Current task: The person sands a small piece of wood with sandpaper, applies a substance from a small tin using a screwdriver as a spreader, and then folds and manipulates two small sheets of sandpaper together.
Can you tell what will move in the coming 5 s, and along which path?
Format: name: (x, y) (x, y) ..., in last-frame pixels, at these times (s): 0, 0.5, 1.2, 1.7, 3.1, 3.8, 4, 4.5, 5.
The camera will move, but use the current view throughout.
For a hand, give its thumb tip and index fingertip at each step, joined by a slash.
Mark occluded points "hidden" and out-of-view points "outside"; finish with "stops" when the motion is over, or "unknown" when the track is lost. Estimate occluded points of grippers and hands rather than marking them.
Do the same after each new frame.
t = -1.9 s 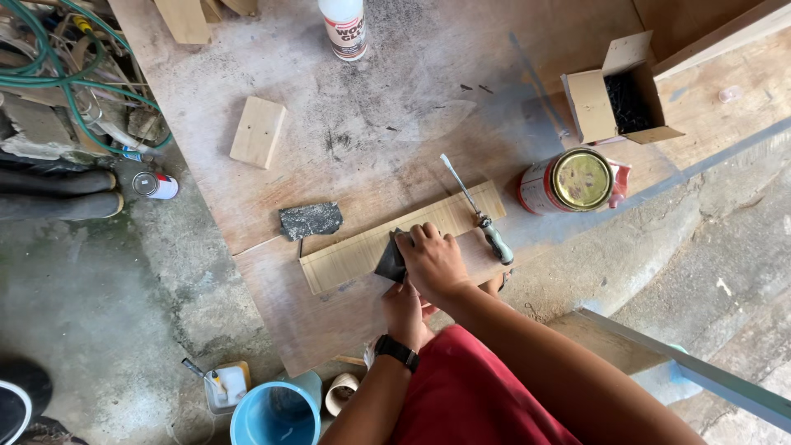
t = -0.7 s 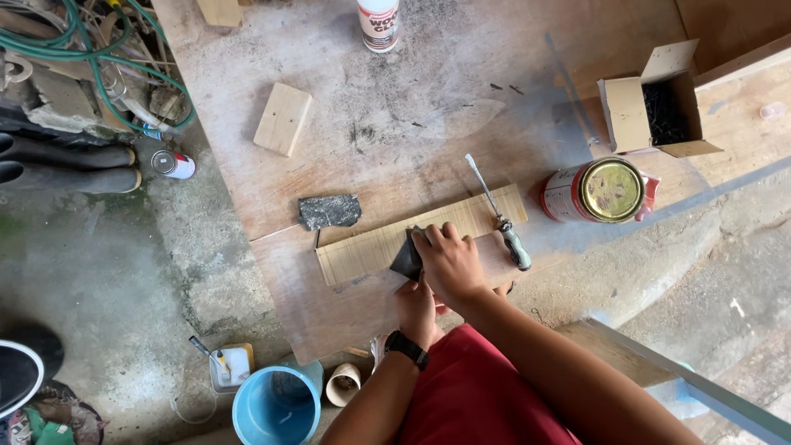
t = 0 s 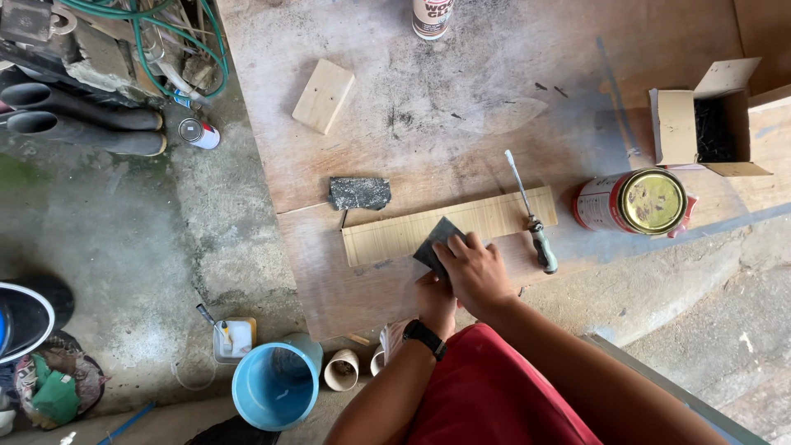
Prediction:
dark square sheet: (439, 247) (435, 248) (434, 244) (439, 251) (426, 246) (430, 248) (431, 251) (434, 250) (434, 269)
left hand: (451, 271)/(460, 280) (450, 274)/(456, 276) (450, 267)/(459, 272) (445, 278)/(455, 285) (431, 277)/(431, 292) (435, 269)/(439, 281) (436, 268)/(442, 280) (439, 267)/(442, 279) (436, 278)/(434, 273)
right hand: (454, 268)/(437, 250) (449, 259)/(434, 241) (448, 265)/(432, 240) (469, 278)/(445, 265) (429, 267)/(416, 241) (451, 256)/(433, 236) (454, 257)/(439, 238) (463, 261)/(448, 241) (478, 233)/(487, 225)

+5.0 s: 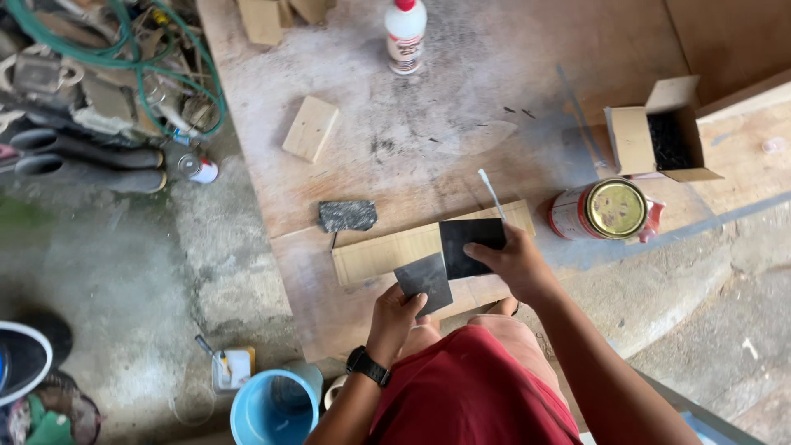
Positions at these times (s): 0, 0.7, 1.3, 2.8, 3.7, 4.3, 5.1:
dark square sheet: (424, 284) (422, 280) (445, 277) (441, 270) (423, 247) (430, 253) (404, 231)
dark square sheet: (472, 247) (454, 237) (483, 269) (482, 248) (499, 262) (497, 195) (471, 203)
left hand: (426, 292)/(424, 289) (414, 276)/(412, 294) (447, 277)/(438, 294) (443, 271)/(438, 285) (408, 261)/(416, 243) (415, 268)/(426, 254) (392, 244)/(397, 236)
right hand: (462, 247)/(471, 239) (449, 226)/(462, 208) (484, 260)/(489, 240) (483, 240)/(491, 221) (501, 264)/(507, 254) (498, 189)/(499, 188) (475, 205)/(487, 207)

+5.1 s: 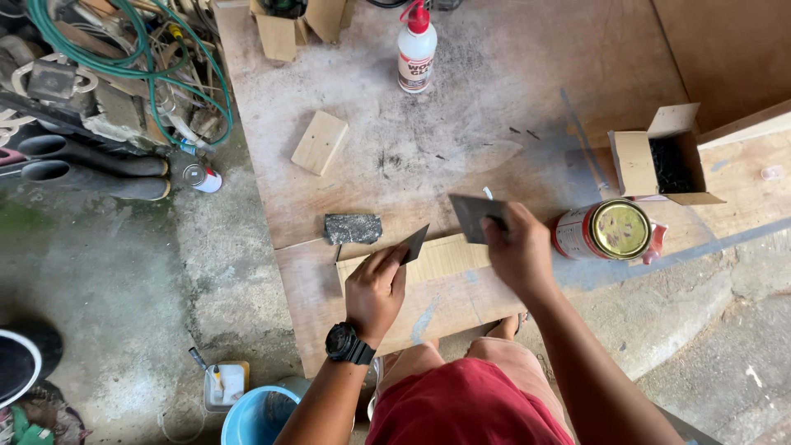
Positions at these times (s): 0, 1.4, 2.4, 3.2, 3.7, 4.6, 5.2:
dark square sheet: (413, 245) (423, 262) (453, 288) (447, 260) (444, 264) (440, 238) (452, 251)
dark square sheet: (480, 219) (485, 215) (462, 251) (436, 216) (438, 223) (421, 192) (445, 201)
left hand: (400, 258)/(406, 249) (418, 248)/(394, 257) (451, 270)/(428, 286) (436, 238)/(406, 263) (443, 250)/(424, 269) (424, 225)/(432, 230) (439, 235)/(440, 252)
right hand: (484, 221)/(495, 223) (494, 209)/(501, 215) (489, 237)/(471, 265) (476, 244)/(483, 257) (486, 230)/(489, 212) (489, 232)/(486, 228) (511, 236)/(506, 234)

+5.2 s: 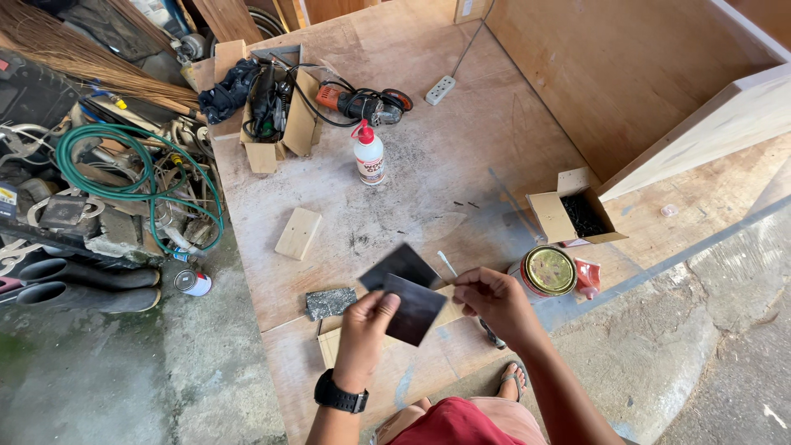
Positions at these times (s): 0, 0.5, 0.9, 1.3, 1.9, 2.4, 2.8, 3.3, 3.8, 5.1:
dark square sheet: (410, 309) (435, 321) (421, 301) (440, 339) (403, 304) (394, 310) (378, 313) (385, 305) (384, 308) (453, 359)
dark square sheet: (398, 268) (428, 277) (406, 262) (451, 298) (477, 289) (452, 292) (423, 302) (436, 288) (436, 281) (473, 325)
left hand: (397, 297)/(400, 312) (432, 309)/(431, 307) (404, 290)/(409, 313) (436, 318)/(439, 318) (396, 308)/(401, 296) (383, 302)/(386, 306) (374, 303)/(374, 309) (368, 296)/(368, 292) (370, 293)/(359, 319) (454, 322)/(425, 341)
right hand: (459, 290)/(455, 289) (449, 299)/(446, 300) (459, 294)/(472, 307) (468, 297)/(460, 301) (494, 286)/(490, 282) (472, 284)/(476, 287) (444, 297)/(467, 304) (454, 285)/(462, 288) (454, 277)/(456, 283) (475, 294)/(484, 311)

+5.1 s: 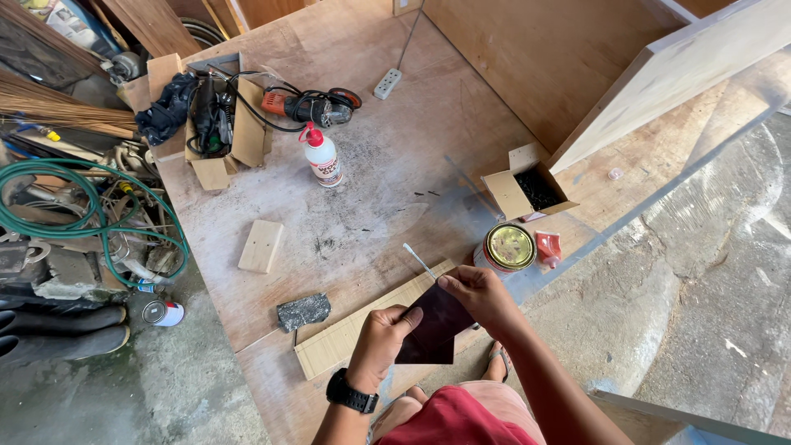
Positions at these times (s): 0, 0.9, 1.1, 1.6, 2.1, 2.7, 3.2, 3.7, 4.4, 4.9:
dark square sheet: (425, 346) (441, 318) (418, 297) (483, 320) (595, 279) (702, 235) (786, 143) outside (760, 135) (580, 286)
dark square sheet: (441, 310) (443, 276) (410, 253) (487, 280) (596, 245) (700, 202) (780, 115) outside (727, 112) (537, 278)
left hand: (423, 310)/(396, 333) (421, 278)/(410, 304) (386, 259)/(379, 295) (464, 277)/(446, 302) (571, 243)/(560, 265) (673, 200)/(671, 219) (760, 111)/(743, 131) outside/(784, 94) (734, 126)/(743, 151) (546, 293)/(545, 286)
right hand: (440, 280)/(451, 295) (470, 271)/(488, 287) (503, 257)/(501, 284) (527, 281)/(510, 274) (638, 251)/(633, 266) (777, 191)/(750, 198) outside outside (757, 66)/(754, 86) (578, 227)/(572, 226)

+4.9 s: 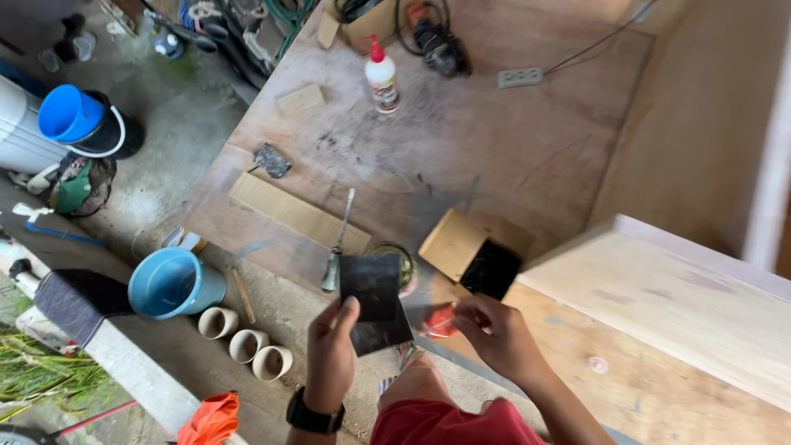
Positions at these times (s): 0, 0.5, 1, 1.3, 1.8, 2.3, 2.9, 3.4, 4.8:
dark square sheet: (383, 334) (334, 279) (316, 267) (313, 259) (327, 261) (359, 262) (357, 247) (279, 241) (307, 241)
dark square sheet: (370, 288) (322, 243) (312, 232) (319, 224) (338, 225) (371, 223) (364, 208) (271, 206) (317, 202)
round gold tin lid: (398, 263) (383, 260) (386, 260) (388, 261) (389, 256) (391, 252) (392, 237) (329, 211) hidden
flat screwdriver with grey-green handle: (336, 250) (336, 250) (336, 250) (336, 250) (336, 250) (336, 250) (336, 250) (336, 250) (416, 292)
left hand: (355, 298)/(368, 301) (308, 250)/(314, 272) (300, 239)/(286, 262) (306, 229)/(296, 246) (323, 227)/(321, 239) (356, 224)/(372, 226) (354, 211)/(360, 211) (254, 216)/(268, 214) (306, 214)/(308, 219)
right hand: (456, 318)/(456, 314) (381, 293)/(383, 237) (392, 294)/(387, 249) (391, 300)/(384, 250) (374, 265)/(405, 235) (376, 266)/(403, 230) (365, 260)/(401, 223) (352, 193)/(342, 207) (414, 308)/(417, 295)

